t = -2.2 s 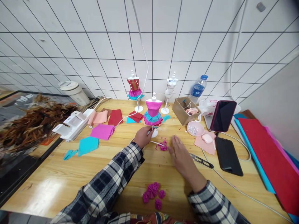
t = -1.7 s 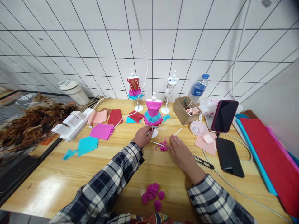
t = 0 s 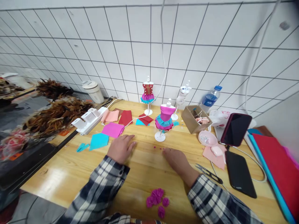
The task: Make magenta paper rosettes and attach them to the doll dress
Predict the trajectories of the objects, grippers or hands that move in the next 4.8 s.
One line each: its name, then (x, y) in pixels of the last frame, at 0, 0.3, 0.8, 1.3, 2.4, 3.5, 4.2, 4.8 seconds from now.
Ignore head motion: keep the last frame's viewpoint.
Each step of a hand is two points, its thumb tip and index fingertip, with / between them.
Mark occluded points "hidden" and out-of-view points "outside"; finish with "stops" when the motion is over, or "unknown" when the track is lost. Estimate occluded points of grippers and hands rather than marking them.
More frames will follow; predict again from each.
white tape backing strip: (194, 115) (207, 100) hidden hidden hidden hidden hidden hidden
left hand: (134, 141)/(134, 137) (130, 156)/(129, 144) (133, 153)/(134, 146) (133, 152)/(134, 146) (133, 153)/(135, 147) (133, 152)/(135, 147) (134, 154)/(136, 148) (137, 146)/(138, 141)
right hand: (165, 151)/(167, 155) (206, 105)/(203, 111) (193, 115)/(197, 116) (197, 112)/(196, 110) (166, 163)/(160, 155) unknown

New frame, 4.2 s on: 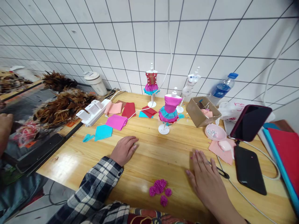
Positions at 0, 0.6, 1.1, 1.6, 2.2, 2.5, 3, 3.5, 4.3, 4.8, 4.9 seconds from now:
small magenta paper rosette: (168, 192) (168, 192) (168, 192) (168, 192) (168, 192) (168, 192) (172, 175) (178, 151) stops
magenta paper rosette: (164, 201) (164, 201) (164, 201) (164, 201) (164, 201) (164, 201) (164, 201) (164, 201) (178, 166) hidden hidden
magenta paper rosette: (152, 191) (152, 191) (152, 191) (152, 191) (152, 191) (152, 191) (152, 191) (152, 191) (152, 191) (163, 174) (167, 172)
left hand: (136, 146)/(139, 140) (139, 139)/(140, 134) (136, 135)/(138, 133) (138, 154)/(141, 148) (157, 178)/(156, 177) (162, 177)/(161, 170) (159, 166)/(158, 165) (161, 185)/(159, 181) (154, 140)/(155, 147) (141, 152)/(139, 149) (141, 149)/(139, 149)
right hand: (187, 168)/(189, 152) (171, 166)/(166, 158) (167, 160)/(165, 158) (186, 143)/(183, 146) (202, 126)/(200, 120) (176, 191)/(176, 185) (173, 175)/(171, 174) (168, 198)/(169, 192) (176, 178)/(171, 172) (164, 177)/(164, 175) (168, 176)/(167, 171)

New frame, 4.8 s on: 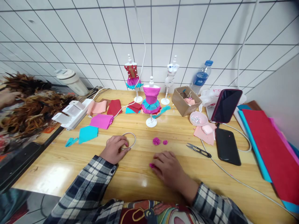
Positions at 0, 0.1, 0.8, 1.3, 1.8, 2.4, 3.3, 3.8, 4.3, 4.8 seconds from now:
thin white tape roll: (128, 140) (129, 138) (153, 145) (153, 145) (155, 148) (152, 145) (154, 148) stops
magenta paper rosette: (152, 166) (156, 162) stops
left hand: (129, 148)/(128, 145) (129, 145)/(128, 145) (153, 156)/(154, 160) (152, 157)/(156, 156) (157, 162)/(159, 160) (151, 157)/(154, 155) (144, 152)/(141, 138) (139, 153)/(146, 156) (139, 154)/(146, 154) (143, 145)/(144, 140)
right hand: (153, 168)/(153, 166) (157, 166)/(156, 162) (162, 154)/(156, 145) (163, 158)/(163, 162) (158, 156)/(158, 156) (166, 155)/(163, 144) (162, 157)/(158, 157) (163, 154)/(159, 155) (163, 154)/(158, 154) (166, 155)/(165, 142)

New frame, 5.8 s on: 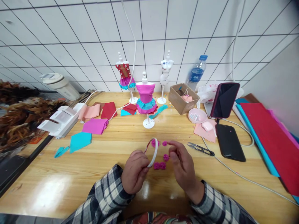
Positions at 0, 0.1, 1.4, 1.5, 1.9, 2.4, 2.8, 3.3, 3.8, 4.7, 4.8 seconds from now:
thin white tape roll: (151, 153) (151, 152) (148, 155) (146, 153) (133, 135) stops
short piece of white tape: hidden hidden (153, 165) (156, 168) (155, 165) (155, 163) (159, 156) (157, 151) (156, 147) (153, 151) (153, 152)
left hand: (148, 170)/(151, 171) (149, 167)/(153, 166) (150, 165)/(152, 167) (140, 159)/(142, 162) (131, 142)/(133, 137) (156, 164)/(155, 169) (157, 163)/(156, 166) (156, 158)/(155, 164) (152, 157)/(159, 150) (154, 155)/(157, 156) (153, 155)/(157, 156)
right hand: (171, 153)/(167, 144) (163, 162)/(163, 149) (160, 166)/(157, 168) (163, 166)/(160, 169) (163, 158)/(163, 162) (158, 163)/(158, 165) (164, 156)/(164, 159) (161, 155)/(162, 155) (161, 154)/(157, 151) (162, 159)/(154, 156) (162, 159)/(153, 155)

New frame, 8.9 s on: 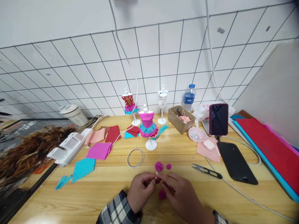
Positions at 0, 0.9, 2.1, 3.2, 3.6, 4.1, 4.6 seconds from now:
short piece of white tape: (156, 175) (159, 179) (159, 176) (161, 175) (160, 180) stops
left hand: (156, 180)/(161, 183) (161, 182)/(166, 186) (157, 183)/(164, 182) (161, 183)/(167, 178) (162, 184)/(164, 187) (163, 186)/(166, 187) (162, 186)/(166, 189)
right hand: (165, 184)/(156, 177) (164, 183)/(161, 181) (165, 184)/(160, 181) (166, 182)/(162, 174) (165, 184)/(163, 183) stops

